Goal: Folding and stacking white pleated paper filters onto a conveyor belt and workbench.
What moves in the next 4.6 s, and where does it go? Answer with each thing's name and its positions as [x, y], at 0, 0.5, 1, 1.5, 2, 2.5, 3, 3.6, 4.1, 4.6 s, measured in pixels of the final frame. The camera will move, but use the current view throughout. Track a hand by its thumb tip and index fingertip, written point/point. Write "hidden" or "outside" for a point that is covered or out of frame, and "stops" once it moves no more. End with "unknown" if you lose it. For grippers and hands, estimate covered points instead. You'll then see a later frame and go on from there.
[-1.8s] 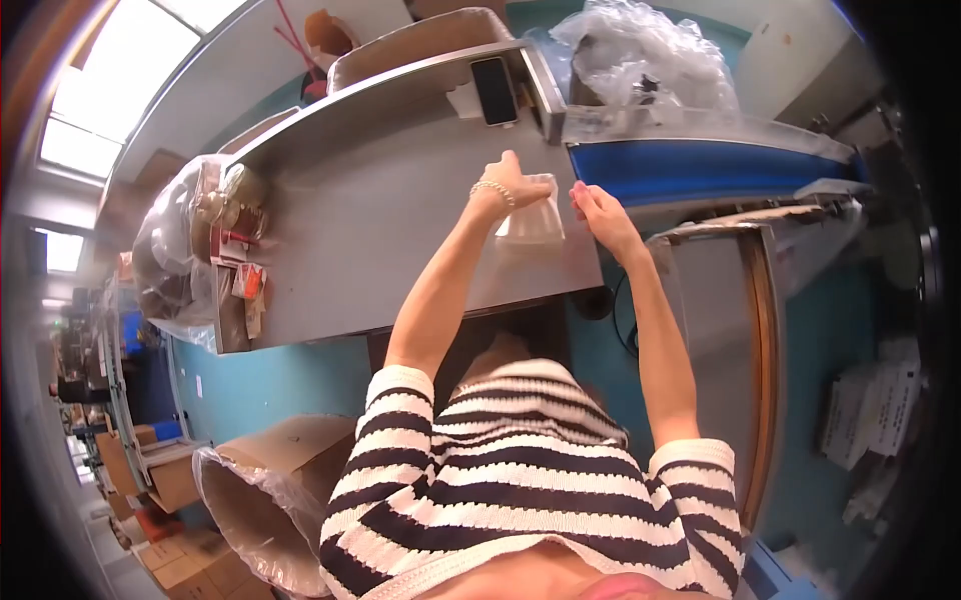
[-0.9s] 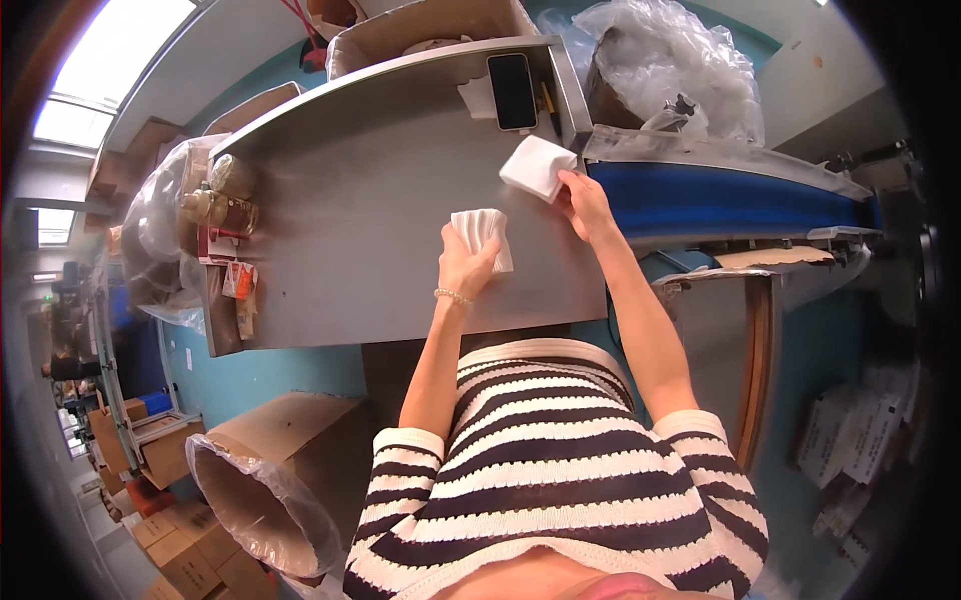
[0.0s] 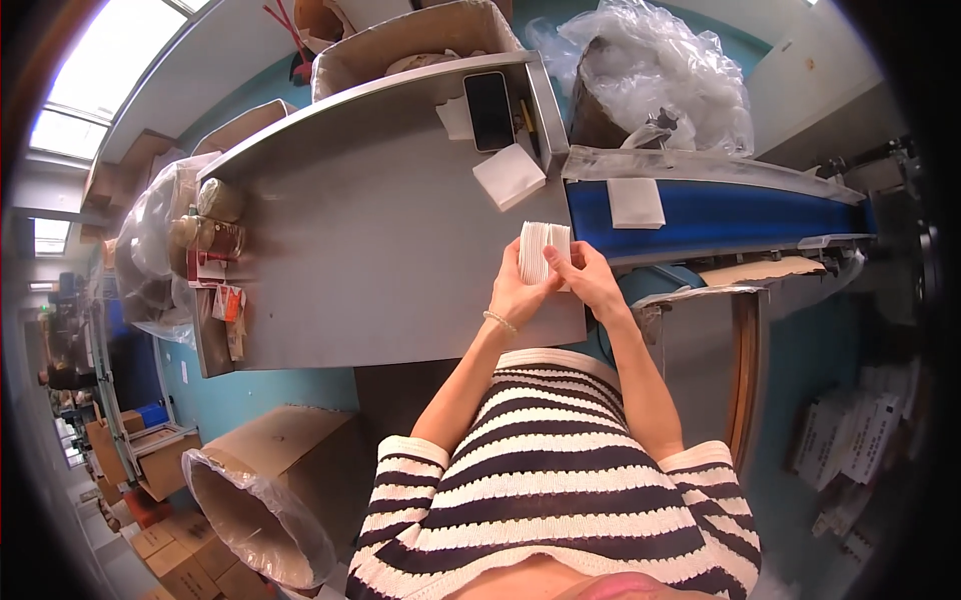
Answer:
bunch of folded white papers: [544, 249] [559, 247] [748, 226] [748, 226] [748, 226] [748, 226] hidden hidden hidden hidden
stack of folded white papers: [509, 175] [509, 175] [529, 171] [514, 199] [504, 202] [507, 228] [316, 361] [420, 226] [433, 210] [430, 231]
thin pile of white papers: [453, 118] [453, 118] [453, 118] [453, 118] [453, 118] [453, 118] [453, 118] hidden hidden [409, 178]
single white paper square: hidden hidden hidden hidden hidden [469, 182] [437, 169] stops
left hand: [564, 273]/[527, 241] [545, 253]/[543, 242] [524, 197]/[509, 193] [510, 173]/[511, 188] [511, 187]/[500, 196] [449, 188]/[447, 182] [184, 449]/[201, 425] [339, 337]/[316, 320] [222, 508]/[221, 506] [430, 241]/[398, 234]
right hand: [548, 248]/[559, 252] [556, 255]/[564, 255] [568, 216]/[566, 215] [522, 169]/[519, 189] [515, 194]/[517, 202] [535, 223]/[538, 210] [499, 495]/[447, 452] [404, 231]/[394, 212] [417, 168]/[419, 151] [439, 180]/[453, 168]

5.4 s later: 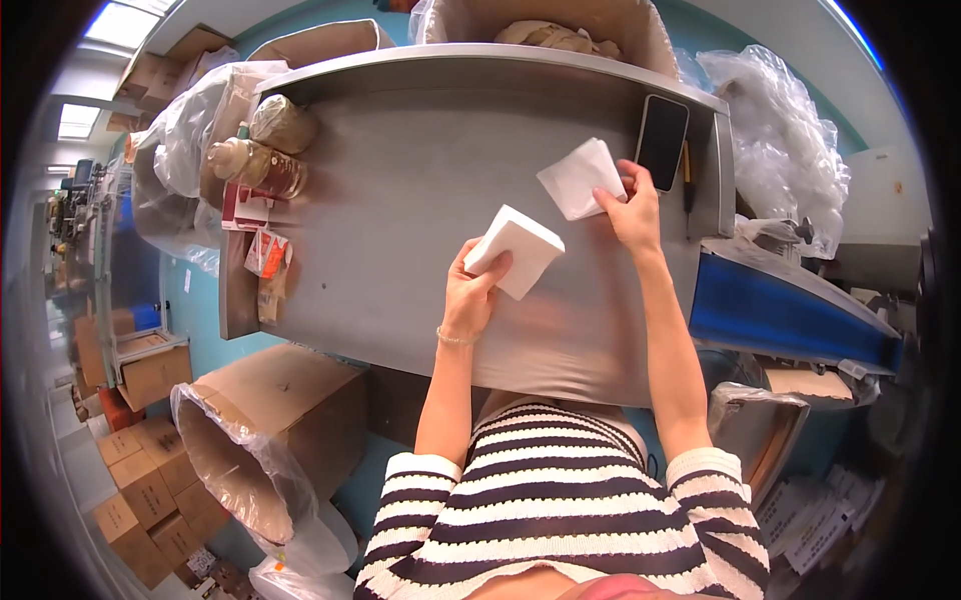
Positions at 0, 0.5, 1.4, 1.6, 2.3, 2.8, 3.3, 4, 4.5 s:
stack of folded white papers: [514, 250] [578, 265] [597, 290] [603, 283] [600, 277] [604, 282] [609, 312] [608, 318] [601, 315]
thin pile of white papers: [584, 178] [592, 246] hidden hidden hidden hidden hidden hidden hidden
left hand: [507, 255]/[500, 239] [570, 272]/[572, 260] [576, 263]/[591, 262] [591, 264]/[598, 256] [580, 288]/[572, 261] [574, 295]/[573, 269] [560, 296]/[585, 295] [558, 298]/[594, 296] [562, 313]/[592, 292]
right hand: [598, 190]/[620, 166] [607, 268]/[610, 248] [635, 302]/[623, 298] [637, 305]/[630, 273] [611, 310]/[622, 260] [599, 307]/[615, 271] [607, 351]/[620, 306] [620, 349]/[626, 327] [596, 351]/[612, 329]

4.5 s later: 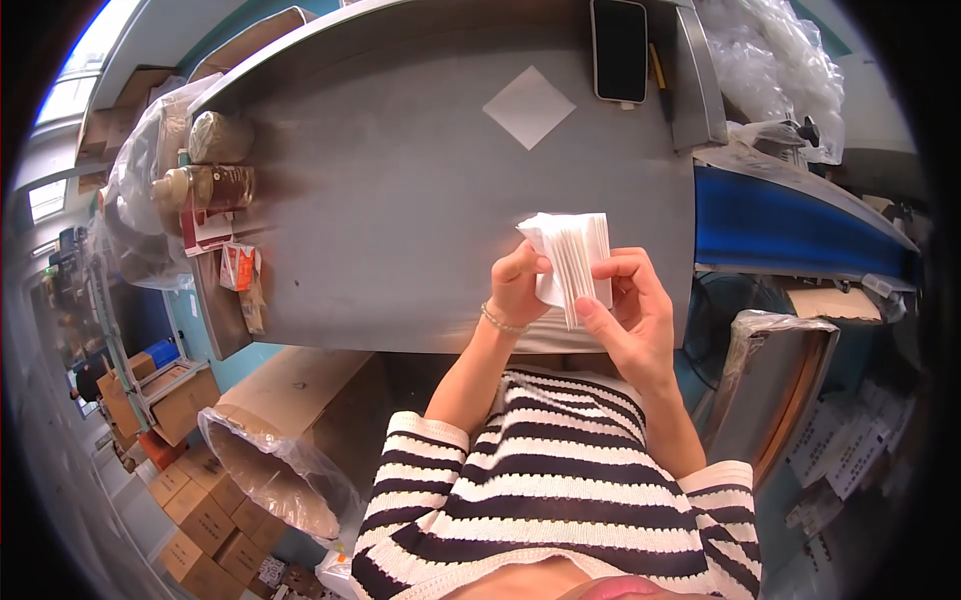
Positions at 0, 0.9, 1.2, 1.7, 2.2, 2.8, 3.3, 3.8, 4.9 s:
stack of folded white papers: [572, 264] [552, 262] [559, 265] [579, 259] [714, 198] [918, 367] [918, 367] hidden hidden
thin pile of white papers: hidden hidden hidden hidden [574, 174] [557, 52] stops
bunch of folded white papers: hidden hidden hidden hidden hidden hidden hidden [692, 557] [707, 545]
left hand: [541, 262]/[572, 231] [531, 259]/[563, 235] [532, 256]/[571, 234] [561, 259]/[579, 234] [560, 167]/[556, 165] [511, 36]/[470, 17] [767, 416]/[787, 413] [711, 548]/[722, 538] [716, 548]/[726, 528]
right hand: [581, 303]/[596, 274] [568, 296]/[579, 274] [576, 295]/[587, 276] [601, 282]/[618, 248] [733, 218]/[743, 211] [792, 592]/[832, 572] outside [689, 565]/[689, 566] [693, 556]/[696, 558]

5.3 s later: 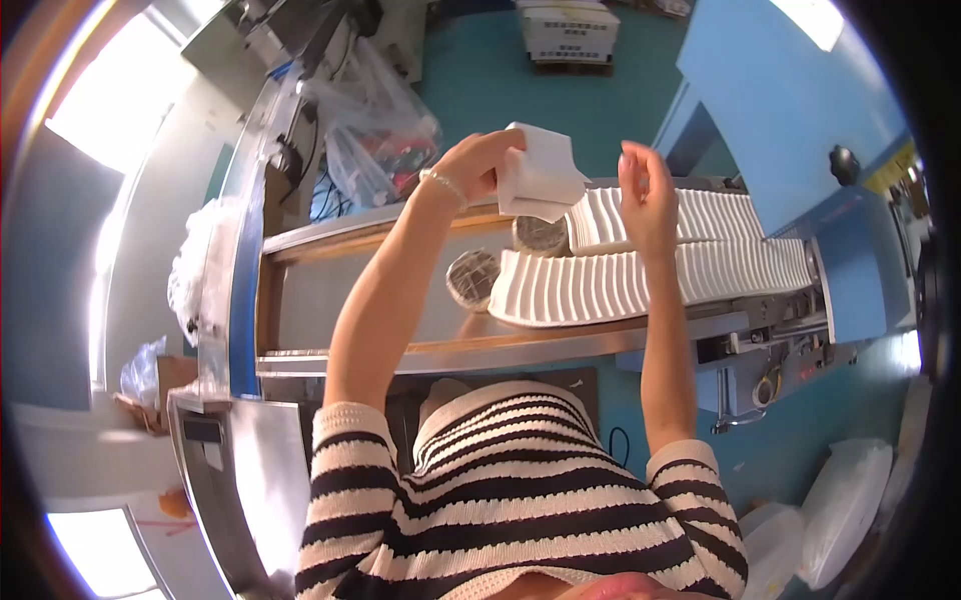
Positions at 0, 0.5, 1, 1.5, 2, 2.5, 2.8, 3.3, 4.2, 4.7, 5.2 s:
bunch of folded white papers: [538, 171] [375, 242] [238, 370] [225, 440] [230, 448] [249, 474] [279, 491] [382, 586] hidden hidden hidden
left hand: [526, 143]/[527, 151] [358, 211]/[376, 227] [219, 363]/[235, 357] [210, 445]/[220, 436] [214, 457]/[226, 449] [232, 470]/[248, 472] [274, 500]/[278, 498] [386, 595]/[381, 592] [250, 419]/[249, 413] [565, 241]/[550, 204] [652, 221]/[589, 187]
right hand: [611, 164]/[614, 156] [371, 218]/[388, 225] [227, 357]/[241, 348] [210, 430]/[222, 426] [213, 434]/[224, 436] [234, 463]/[242, 465] [265, 474]/[264, 473] [243, 419]/[242, 417] [315, 437]/[312, 433] [657, 251]/[666, 247] [655, 226]/[662, 223]

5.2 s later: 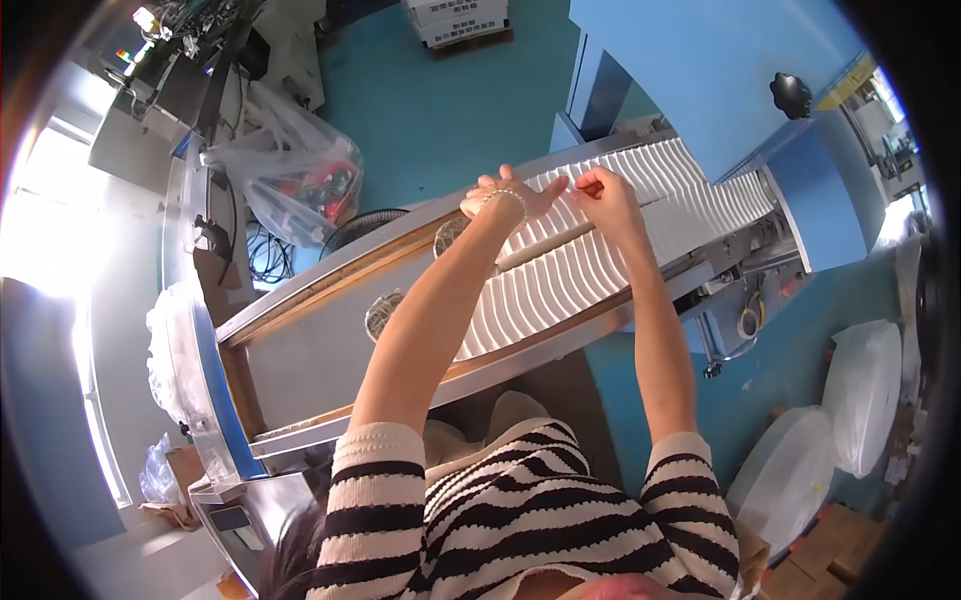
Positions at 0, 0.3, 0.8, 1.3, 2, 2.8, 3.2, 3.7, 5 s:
long bunch of folded white papers: [544, 210] [537, 207] [403, 238] [300, 482] [288, 539] [278, 510] [278, 510] [279, 513] [276, 521]
left hand: [570, 188]/[496, 172] [562, 202]/[498, 176] [370, 269]/[373, 225] [297, 520]/[287, 481] [291, 545]/[288, 556] [276, 509]/[281, 538] [274, 505]/[280, 535] [276, 503]/[278, 533] [279, 515]/[282, 534]
right hand: [575, 193]/[583, 187] [582, 189]/[583, 181] [583, 197]/[584, 188] [260, 460]/[250, 447] [283, 528]/[285, 513] [272, 486]/[279, 477] [270, 488]/[278, 479] [274, 498]/[284, 491] [267, 465]/[253, 470]

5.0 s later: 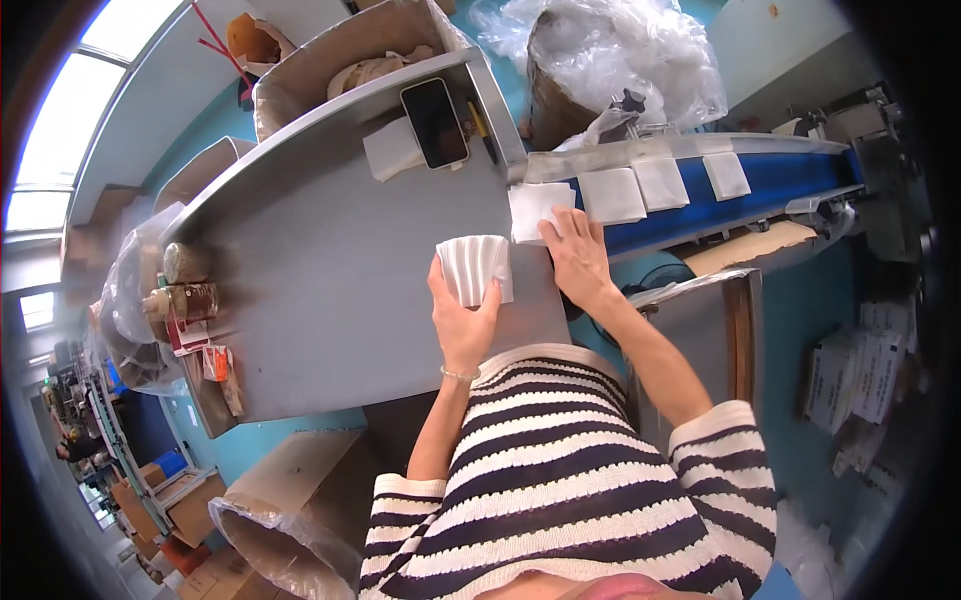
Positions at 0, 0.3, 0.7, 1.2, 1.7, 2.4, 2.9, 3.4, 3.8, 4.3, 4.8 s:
long bunch of folded white papers: [475, 268] [473, 273] [478, 273] [482, 272] [471, 285] [506, 276] [486, 287] [498, 284] [519, 274] [504, 285] [453, 241]
stack of folded white papers: hidden hidden hidden hidden [681, 209] [751, 164] stops
stack of folded white papers: hidden hidden hidden hidden hidden hidden [592, 220] [705, 177] stops
stack of folded white papers: hidden hidden hidden hidden hidden hidden hidden hidden hidden [533, 285] [584, 194]
left hand: [492, 284]/[438, 260] [490, 289]/[435, 265] [492, 294]/[437, 265] [503, 294]/[450, 263] [482, 307]/[440, 273] [513, 299]/[478, 273] [498, 303]/[469, 282] [506, 301]/[482, 277] [505, 292]/[498, 268] [506, 302]/[484, 283] [460, 273]/[444, 249]
right hand: [559, 248]/[552, 220] [555, 263]/[555, 249] [540, 259]/[552, 246] [498, 277]/[492, 275] [637, 228]/[636, 215] [552, 267]/[551, 257] [609, 241]/[607, 224] [707, 189]/[704, 191] [525, 281]/[536, 266] [536, 293]/[535, 273] [588, 210]/[590, 202]

